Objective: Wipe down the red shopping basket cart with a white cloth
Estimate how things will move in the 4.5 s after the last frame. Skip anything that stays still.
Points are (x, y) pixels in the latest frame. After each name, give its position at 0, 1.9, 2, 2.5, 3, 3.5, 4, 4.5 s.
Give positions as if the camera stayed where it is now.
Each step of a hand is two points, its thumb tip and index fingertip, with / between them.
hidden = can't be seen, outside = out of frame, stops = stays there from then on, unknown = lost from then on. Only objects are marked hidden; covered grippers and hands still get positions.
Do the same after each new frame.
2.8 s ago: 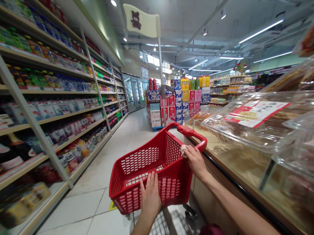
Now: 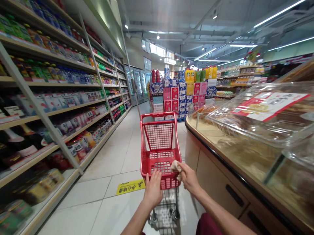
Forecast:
red shopping basket cart: (160, 153) (159, 150) (158, 154) (159, 150) (161, 147) stops
white cloth: (176, 169) (163, 174) (176, 169) (166, 171) (162, 170) (184, 163) (184, 172) hidden
right hand: (185, 169)/(178, 161) (169, 173)/(163, 169) (175, 172)/(168, 166) (170, 176)/(164, 169) (171, 176)/(164, 170) (181, 172)/(176, 164) (191, 181)/(184, 171) (189, 185)/(181, 174)

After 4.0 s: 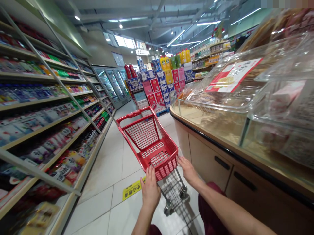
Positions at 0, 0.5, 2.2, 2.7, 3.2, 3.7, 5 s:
white cloth: (178, 160) hidden (164, 189) (164, 190) (164, 186) (157, 181) (154, 196)
left hand: (152, 189)/(154, 169) (152, 190)/(155, 169) (154, 186)/(156, 184) (155, 186)/(157, 185) (155, 185)/(158, 183) (154, 179)/(156, 178) (160, 199)/(160, 193)

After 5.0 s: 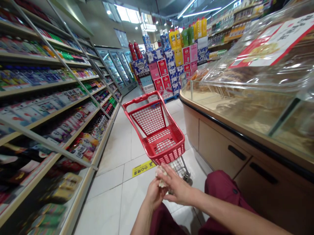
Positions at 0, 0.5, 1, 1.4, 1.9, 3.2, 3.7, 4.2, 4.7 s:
white cloth: (161, 178) (156, 158) (176, 159) (178, 153) (181, 146) hidden (174, 150) (166, 149) (183, 139)
left hand: (168, 181)/(167, 176) (157, 175)/(159, 168) (157, 166)/(158, 159) (159, 169)/(160, 153) unknown
right hand: (166, 190)/(158, 171) (161, 169)/(156, 166) (176, 161)/(172, 160) (185, 157)/(179, 157) (187, 151)/(180, 150) (169, 155)/(163, 150) (175, 149)/(169, 146) (173, 152)/(167, 149) (182, 147)/(175, 143)

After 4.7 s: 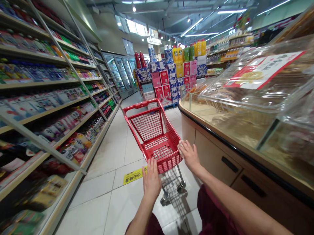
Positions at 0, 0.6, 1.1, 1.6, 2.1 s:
white cloth: (180, 148) (163, 157) (180, 149) (177, 150) (174, 151)
right hand: (178, 155)/(172, 151) (170, 160)/(165, 157) (178, 156)/(172, 151) (180, 156)/(174, 151) (180, 158)/(173, 152)

